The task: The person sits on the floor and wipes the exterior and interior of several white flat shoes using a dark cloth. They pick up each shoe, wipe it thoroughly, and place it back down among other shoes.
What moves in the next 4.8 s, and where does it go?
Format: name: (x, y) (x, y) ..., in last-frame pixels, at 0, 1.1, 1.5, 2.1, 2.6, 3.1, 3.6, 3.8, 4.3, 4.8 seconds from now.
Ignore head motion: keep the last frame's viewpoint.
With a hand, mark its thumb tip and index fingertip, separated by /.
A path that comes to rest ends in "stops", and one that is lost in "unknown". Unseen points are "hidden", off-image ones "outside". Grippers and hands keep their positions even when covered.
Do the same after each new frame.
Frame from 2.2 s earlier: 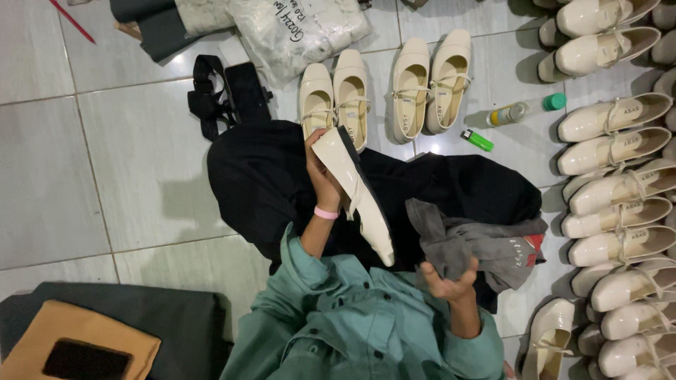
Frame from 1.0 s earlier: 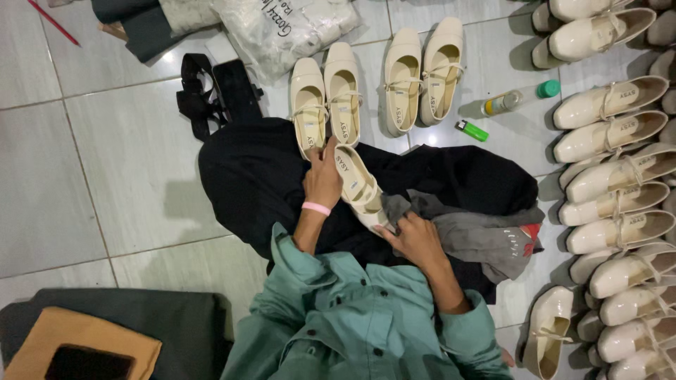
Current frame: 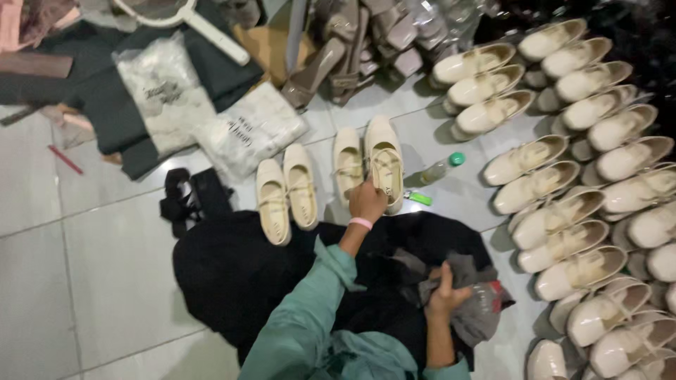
cream flat shoe with strap: (386, 164) (403, 160) stops
cream flat shoe with strap: (525, 158) (525, 158) (525, 158) (525, 158) (525, 158) (494, 153) (316, 242) (340, 297) (336, 287) (313, 289)
dark gray cloth with red print: (465, 293) (483, 264) (500, 262) (500, 277) (494, 282) (497, 269) (502, 251) (472, 239) (459, 280) (417, 296)
clear bottle with green cap and yellow label: (437, 170) (437, 170) (439, 181) (467, 195) (464, 216) (470, 224) (482, 189) (461, 182) (443, 189) (443, 189)
left hand: (379, 188)/(378, 181) (413, 176)/(409, 164) (406, 177)/(406, 173) (489, 131)/(465, 133) (486, 187)/(479, 167) (479, 154)/(468, 142) (300, 195)/(310, 197) (313, 261)/(334, 257) (323, 286)/(323, 262) (283, 282)/(292, 261)
right hand: (445, 265)/(445, 268) (469, 204)/(486, 197) (459, 170)/(473, 172) (528, 200)/(525, 205) (521, 206)/(503, 190) (530, 237)/(525, 234) (505, 188)/(507, 192) (471, 178)/(482, 184) (439, 249)/(441, 252) (374, 300)/(378, 294)

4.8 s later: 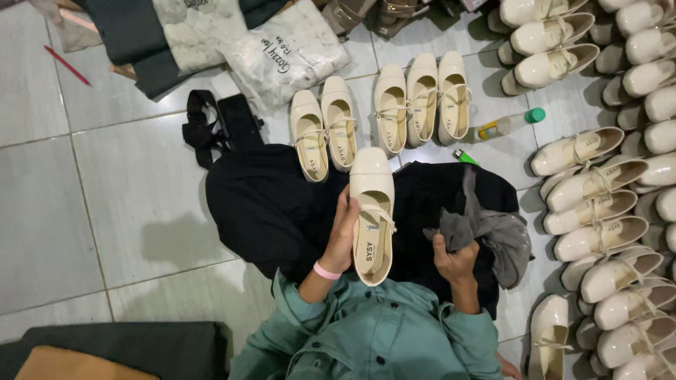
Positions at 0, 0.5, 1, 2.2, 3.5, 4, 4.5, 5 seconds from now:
cream flat shoe with strap: (372, 215) (378, 189) (121, 206) (137, 268) (233, 220) (291, 252) (298, 209) (304, 213)
dark gray cloth with red print: (488, 232) (495, 231) (468, 207) (327, 193) (339, 180) (362, 211) (354, 168) (350, 163)
left hand: (355, 199)/(360, 181) (359, 181)/(366, 163) (166, 223)/(130, 202) (181, 262)/(157, 253) (220, 248)/(238, 205) (296, 277)/(304, 239) (309, 229)/(294, 211) (310, 234)/(297, 217)
right hand: (438, 232)/(442, 226) (443, 220)/(448, 217) (438, 206)/(455, 222) (200, 227)/(207, 219) (265, 206)/(274, 178) (325, 278)/(346, 195) (318, 228)/(329, 223) (319, 216)/(326, 211)

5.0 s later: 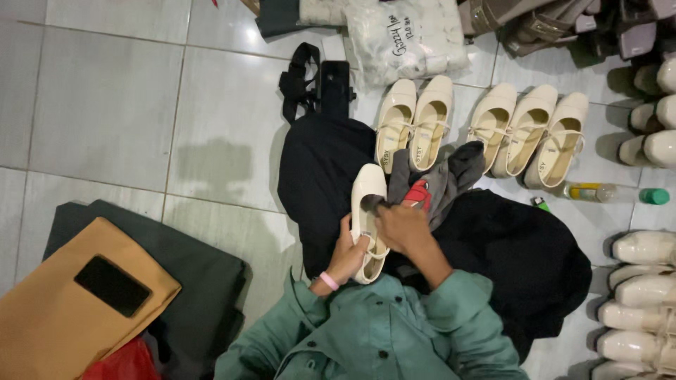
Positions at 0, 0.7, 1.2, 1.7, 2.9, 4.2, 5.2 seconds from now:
cream flat shoe with strap: (369, 221) (370, 226) (370, 223) (374, 225) (378, 228) (401, 255) (386, 242)
dark gray cloth with red print: (431, 185) (431, 190) (431, 185) (430, 189) (435, 196) (506, 219) (503, 223)
clear bottle with green cap and yellow label: (614, 193) (614, 193) (614, 193) (614, 193) (614, 193) (620, 222) (639, 225)
left hand: (363, 239)/(356, 217) (365, 239)/(357, 216) (366, 236)/(357, 216) (369, 237)/(357, 215) (369, 242)/(361, 218) (388, 263)/(394, 239) (383, 255)/(379, 231)
right hand: (380, 226)/(387, 222) (380, 230)/(384, 224) (384, 225)/(387, 218) (383, 237)/(390, 230) (389, 245)/(393, 242) (667, 222)/(655, 240) outside

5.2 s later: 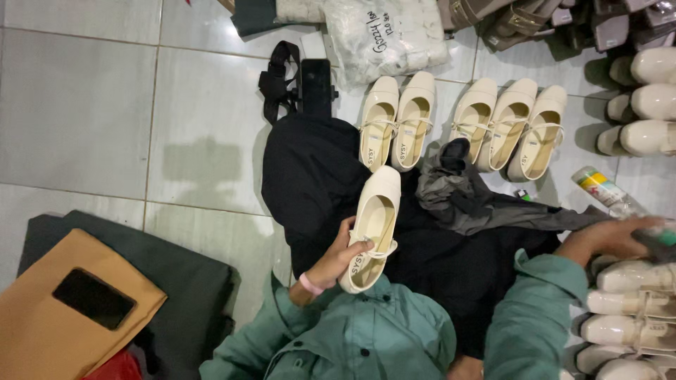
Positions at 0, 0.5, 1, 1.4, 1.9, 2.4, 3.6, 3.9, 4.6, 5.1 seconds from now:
dark gray cloth with red print: (486, 203) (472, 198) (453, 205) (453, 199) (453, 199) (450, 198) (450, 200) (451, 198) (459, 203) (481, 219)
left hand: (369, 243)/(364, 219) (366, 245)/(362, 220) (373, 245)/(361, 218) (372, 247)/(357, 222) (366, 247)/(356, 221) (364, 248)/(356, 224) (362, 244)/(355, 221) (362, 245)/(355, 219) (354, 244)/(356, 222) (373, 235)/(358, 207)
right hand: (671, 215)/(663, 233) (592, 213)/(585, 227) (387, 235)/(391, 238) (379, 238)/(387, 242) (379, 231)/(383, 234) (373, 230)/(378, 231) (372, 240)/(376, 240) (372, 238)/(370, 229) (514, 236)/(493, 219) (548, 254)/(517, 225)

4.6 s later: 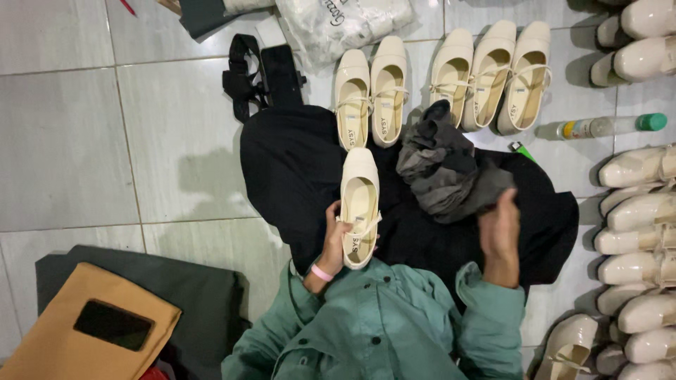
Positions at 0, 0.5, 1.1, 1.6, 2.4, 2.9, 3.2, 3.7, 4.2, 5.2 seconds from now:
cream flat shoe with strap: (359, 208) (368, 210) (368, 210) (368, 210) (379, 199) (381, 193) (387, 185) (363, 187) (368, 196) (383, 201)
dark gray cloth with red print: (449, 169) (471, 183) (484, 200) (456, 212) (521, 178) (509, 159) (502, 162) (507, 155) (512, 162) (442, 177)
clear bottle with green cap and yellow label: (608, 127) (608, 127) (608, 127) (608, 127) (608, 127) (602, 126) (600, 134) (624, 130) outside (612, 128)
left hand: (348, 227)/(348, 204) (360, 217)/(341, 190) (446, 193)/(439, 180) (497, 287)/(500, 272) (393, 252)/(378, 212) (380, 246)/(376, 216) (391, 249)/(386, 216) (388, 235)/(369, 212) (371, 208)/(353, 184) (383, 215)/(363, 178)
right hand: (509, 194)/(486, 179) (541, 208)/(509, 183) (623, 224)/(613, 210) (496, 326)/(485, 296) (667, 168)/outside (614, 113)/(633, 128) (615, 126)/(639, 137) (665, 147)/(653, 152) outside/(659, 155) (390, 220)/(396, 220)

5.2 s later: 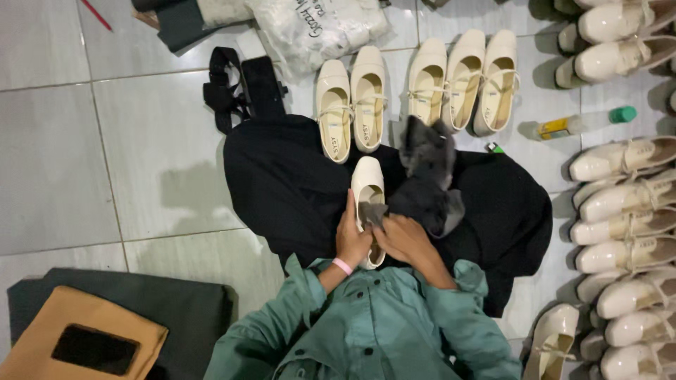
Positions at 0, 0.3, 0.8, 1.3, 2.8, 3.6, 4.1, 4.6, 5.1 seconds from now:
cream flat shoe with strap: (369, 211) (371, 214) (371, 213) (373, 213) (426, 232) (412, 227) (373, 213) (366, 216) (369, 221)
dark gray cloth with red print: (425, 185) (424, 186) (426, 183) (427, 181) (529, 168) (494, 166) (505, 165) stops
clear bottle with green cap and yellow label: (583, 123) (583, 123) (583, 123) (583, 123) (583, 123) (575, 142) (634, 186) (624, 171) (575, 152)
left hand: (370, 224)/(348, 189) (366, 227)/(348, 192) (367, 228)/(348, 192) (367, 226)/(350, 192) (411, 252)/(392, 191) (407, 256)/(368, 188) (375, 229)/(349, 178) (367, 231)/(348, 187) (372, 239)/(352, 198)
right hand: (376, 229)/(383, 229) (382, 229)/(391, 233) (383, 226)/(388, 227) (380, 223)/(388, 225) (622, 141)/(654, 142) (599, 130)/(613, 140) (590, 170)/(625, 185) (581, 170)/(637, 172) (591, 155)/(614, 157)

